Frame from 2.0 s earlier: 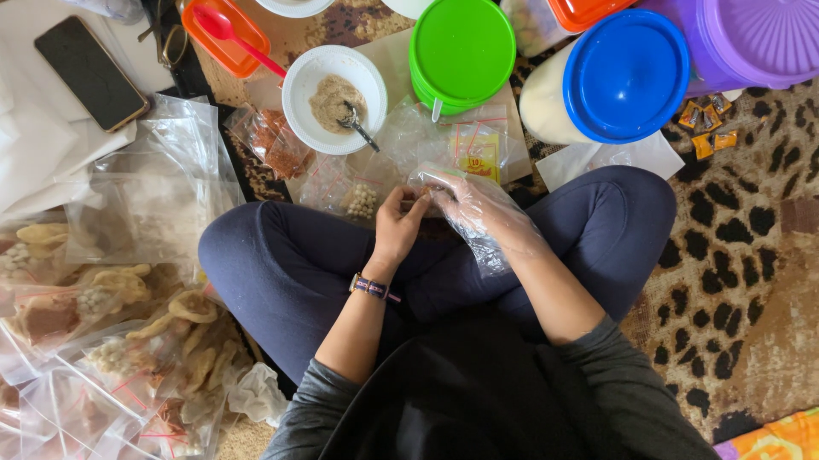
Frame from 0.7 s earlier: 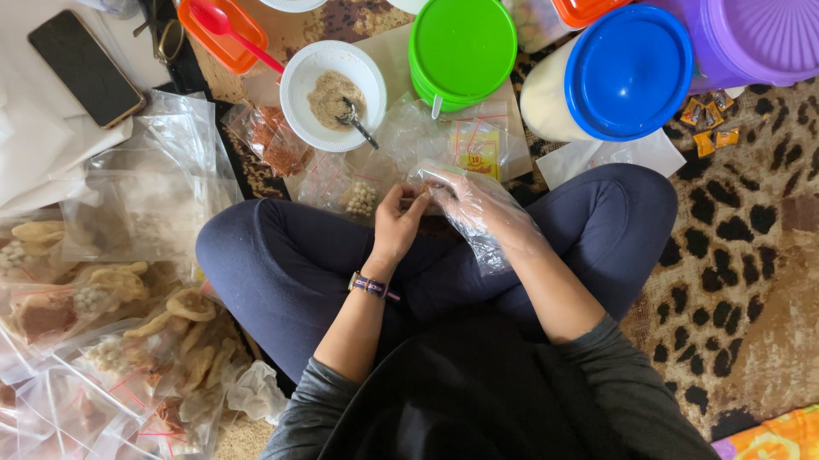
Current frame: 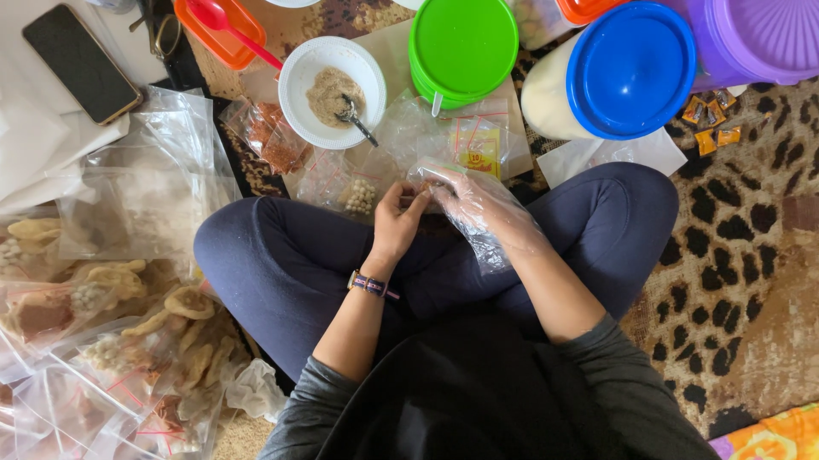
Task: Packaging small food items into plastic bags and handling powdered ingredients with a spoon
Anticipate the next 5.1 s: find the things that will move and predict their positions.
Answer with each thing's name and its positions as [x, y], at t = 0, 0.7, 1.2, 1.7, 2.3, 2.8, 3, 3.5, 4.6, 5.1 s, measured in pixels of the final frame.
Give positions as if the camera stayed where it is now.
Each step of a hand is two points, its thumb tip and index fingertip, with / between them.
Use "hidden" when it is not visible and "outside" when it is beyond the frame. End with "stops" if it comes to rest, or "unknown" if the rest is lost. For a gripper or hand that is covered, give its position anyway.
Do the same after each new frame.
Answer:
right hand: [439, 190]/[419, 160] [442, 191]/[420, 163] [442, 189]/[421, 161] [442, 189]/[421, 159] [440, 189]/[420, 161] [438, 187]/[420, 164] [438, 188]/[421, 165] [437, 186]/[419, 162] [420, 175]/[426, 172] [427, 175]/[423, 171]

